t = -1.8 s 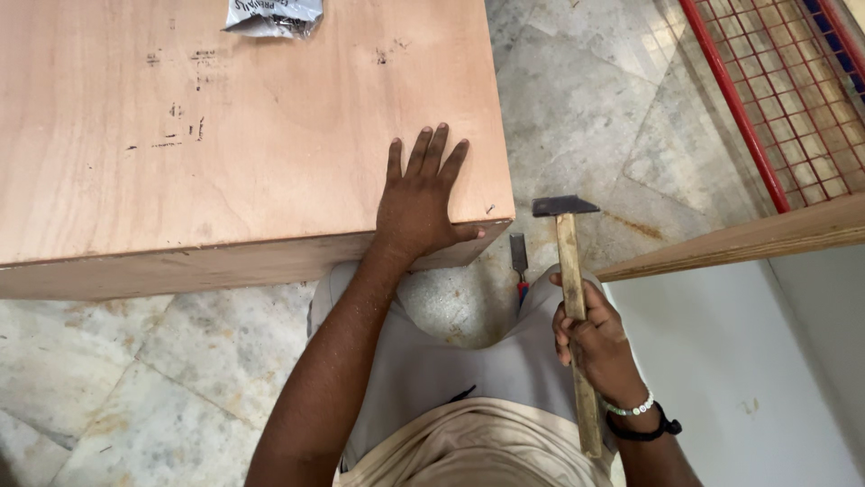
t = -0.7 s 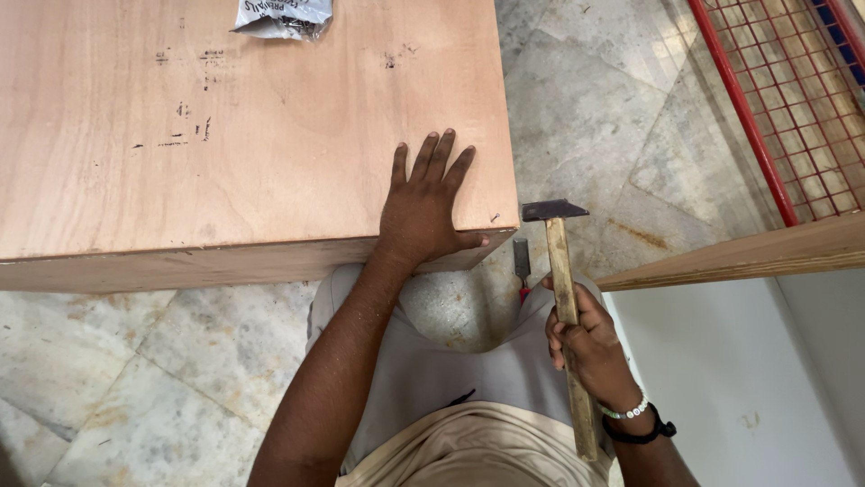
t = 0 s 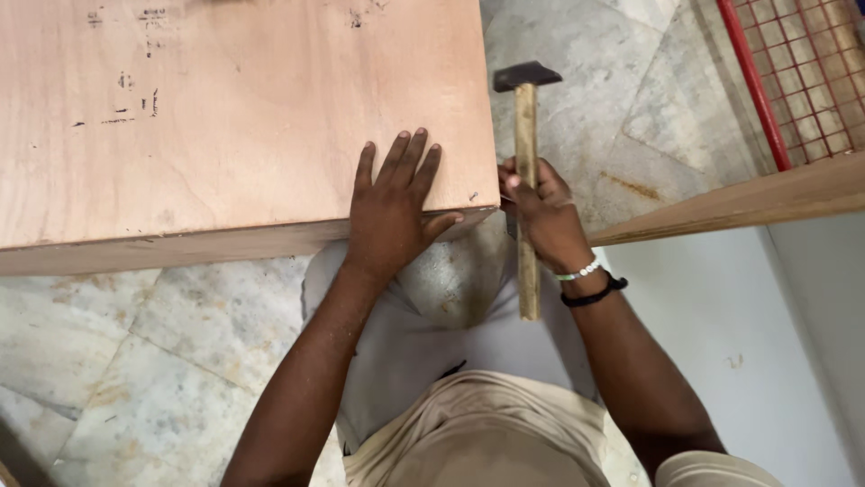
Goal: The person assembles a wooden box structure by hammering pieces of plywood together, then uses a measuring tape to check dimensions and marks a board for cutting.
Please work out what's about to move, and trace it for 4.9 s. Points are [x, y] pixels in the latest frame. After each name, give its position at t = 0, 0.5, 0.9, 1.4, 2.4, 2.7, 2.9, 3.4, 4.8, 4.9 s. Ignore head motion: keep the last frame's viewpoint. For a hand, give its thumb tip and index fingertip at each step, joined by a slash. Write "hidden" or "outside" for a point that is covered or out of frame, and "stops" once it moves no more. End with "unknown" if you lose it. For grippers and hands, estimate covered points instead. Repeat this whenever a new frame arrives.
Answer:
hammer with wooden handle: [526, 160] [530, 146] [552, 211] [532, 202] [533, 200] [531, 197] [529, 194] [514, 233] [542, 221] [543, 219]
left hand: [460, 223]/[433, 145] [464, 235]/[457, 138] [462, 236]/[453, 142] [459, 228]/[449, 137] [463, 228]/[452, 142] [465, 227]/[453, 142] [466, 223]/[454, 136] [453, 265]/[439, 176] [486, 229]/[467, 145] [486, 228]/[467, 145]
right hand: [512, 179]/[507, 167] [512, 177]/[512, 162] [522, 241]/[526, 215] [510, 235]/[516, 204] [514, 236]/[513, 207] [513, 235]/[512, 205] [512, 232]/[511, 203] [499, 269]/[497, 241] [519, 248]/[523, 219] [520, 246]/[524, 219]

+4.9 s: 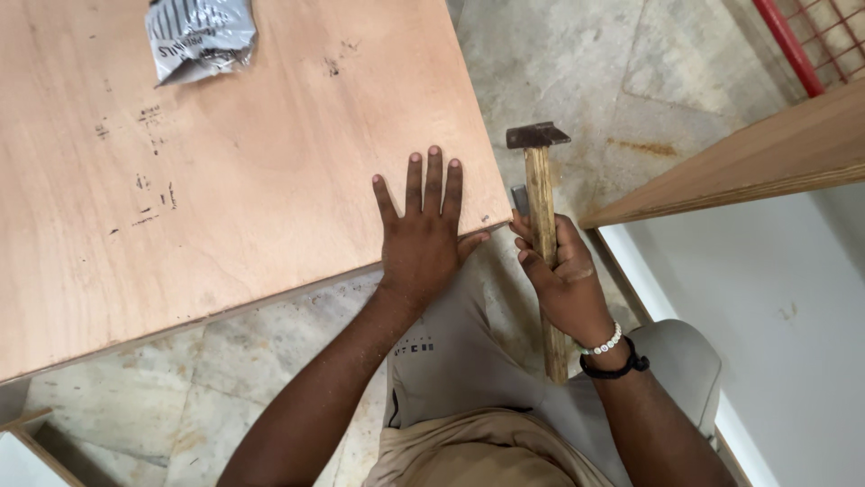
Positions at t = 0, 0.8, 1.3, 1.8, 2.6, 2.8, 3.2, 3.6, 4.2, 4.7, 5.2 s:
hammer with wooden handle: [542, 219] [550, 229] [567, 269] [565, 275] [558, 297] [562, 290] [554, 294] [556, 294] [553, 293] [565, 304] [577, 192]
left hand: [488, 236]/[451, 162] [489, 240]/[458, 172] [490, 233]/[464, 168] [497, 232]/[469, 167] [500, 223]/[472, 160] [500, 221]/[471, 159] [499, 220]/[472, 158] [501, 217]/[473, 156] [497, 216]/[472, 154] [493, 210]/[465, 146] [492, 250]/[465, 186]
right hand: [524, 251]/[523, 222] [529, 253]/[529, 227] [555, 298]/[551, 274] [560, 326]/[568, 282] [547, 325]/[537, 289] [540, 316]/[537, 285] [534, 319]/[533, 290] [535, 318]/[534, 293] [536, 316]/[528, 292] [544, 312]/[538, 294] [559, 204]/[551, 188]

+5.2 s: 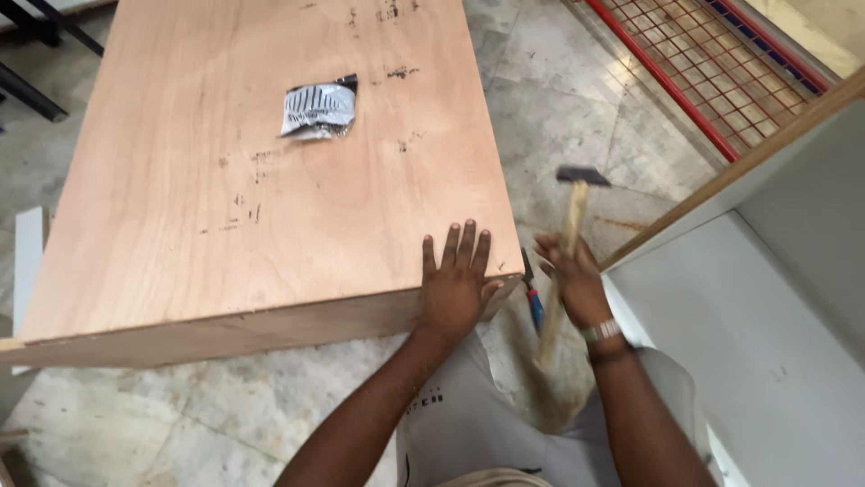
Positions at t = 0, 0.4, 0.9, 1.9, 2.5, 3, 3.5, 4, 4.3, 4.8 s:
hammer with wooden handle: [569, 243] [543, 223] [529, 227] [535, 230] [596, 293] [587, 286] [587, 304] [573, 303] [596, 254] [596, 251]
left hand: [502, 283]/[485, 230] [511, 289]/[490, 225] [506, 278]/[487, 221] [514, 292]/[495, 228] [515, 279]/[493, 219] [516, 281]/[494, 221] [517, 283]/[496, 224] [517, 277]/[497, 220] [520, 280]/[499, 222] [524, 274]/[503, 218]
right hand: [555, 252]/[549, 240] [534, 234]/[526, 225] [510, 229]/[510, 221] [514, 238]/[519, 228] [604, 333]/[580, 305] [589, 323]/[573, 300] [591, 342]/[577, 310] [577, 338]/[573, 310] [573, 290]/[574, 265] [578, 286]/[575, 263]

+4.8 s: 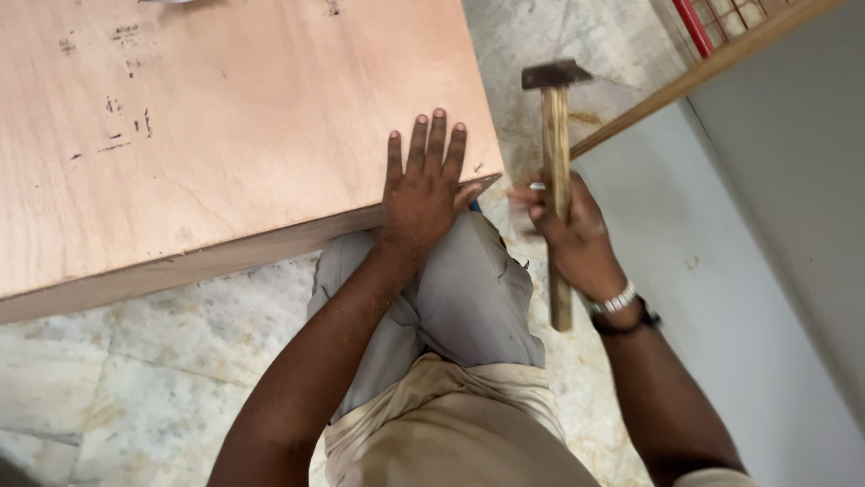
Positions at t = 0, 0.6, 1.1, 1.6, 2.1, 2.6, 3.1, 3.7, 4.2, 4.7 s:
hammer with wooden handle: [557, 166] [549, 238] [559, 211] [617, 191] [628, 173] [579, 205] [588, 244] [566, 153] [550, 245] [561, 207]
left hand: [477, 187]/[456, 124] [491, 186]/[472, 128] [496, 186]/[477, 127] [499, 176]/[482, 119] [498, 172]/[481, 114] [497, 171]/[479, 114] [498, 172]/[479, 117] [497, 172]/[480, 116] [498, 176]/[478, 96] [496, 172]/[481, 84]
right hand: [537, 205]/[534, 179] [543, 265]/[538, 254] [554, 239]/[548, 231] [589, 245]/[587, 229] [585, 220]/[587, 208] [564, 237]/[556, 225] [553, 243]/[579, 213] [529, 196]/[525, 182] [531, 266]/[523, 250] [538, 234]/[533, 222]

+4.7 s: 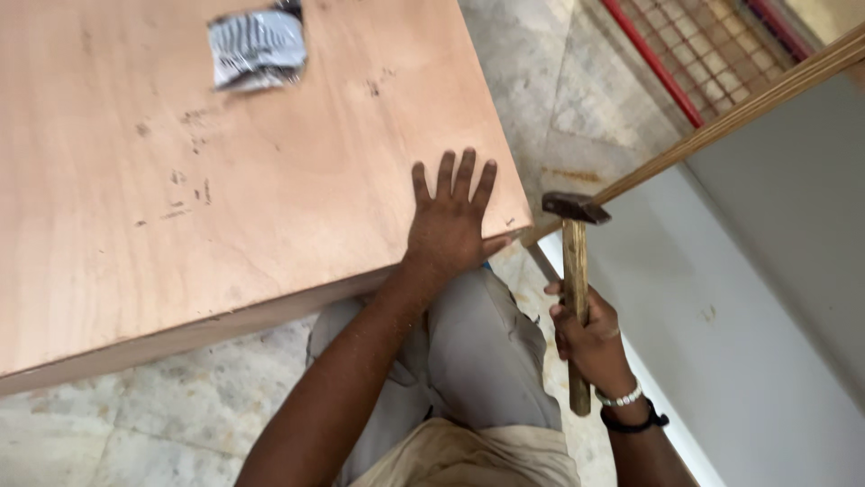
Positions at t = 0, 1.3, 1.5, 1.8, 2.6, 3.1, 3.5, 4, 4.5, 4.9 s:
hammer with wooden handle: [576, 277] [589, 296] [594, 314] [588, 325] [573, 331] [611, 302] [689, 288] [578, 310] [638, 288] [653, 271]
left hand: [507, 243]/[488, 162] [518, 261]/[503, 188] [514, 265]/[503, 197] [515, 267]/[503, 201] [520, 268]/[502, 201] [520, 266]/[503, 199] [521, 266]/[498, 194] [519, 267]/[485, 192] [516, 270]/[490, 195] [513, 270]/[483, 194]
right hand: [554, 305]/[548, 293] [581, 327]/[576, 294] [586, 346]/[580, 314] [586, 358]/[584, 330] [589, 358]/[589, 332] [611, 356]/[619, 318] [650, 355]/[657, 317] [593, 340]/[603, 309] [635, 338]/[642, 316] [642, 332]/[649, 317]

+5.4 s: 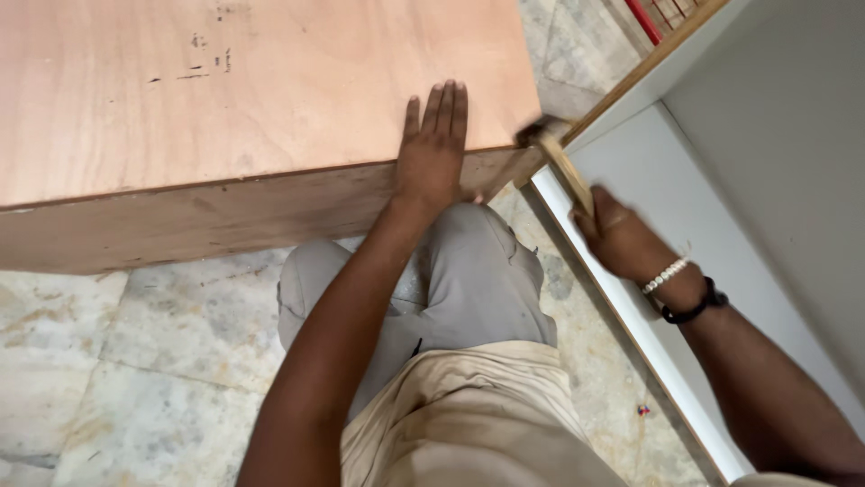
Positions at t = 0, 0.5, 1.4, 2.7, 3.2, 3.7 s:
hammer with wooden handle: [578, 189] [566, 211] [463, 230] [394, 26] [416, 98] [439, 173]
left hand: [482, 197]/[456, 84] [388, 179]/[369, 125] [324, 176]/[300, 137] outside outside outside
right hand: [585, 197]/[599, 195] [556, 236]/[557, 242] [468, 259]/[466, 250] [366, 33]/[372, 44] unknown

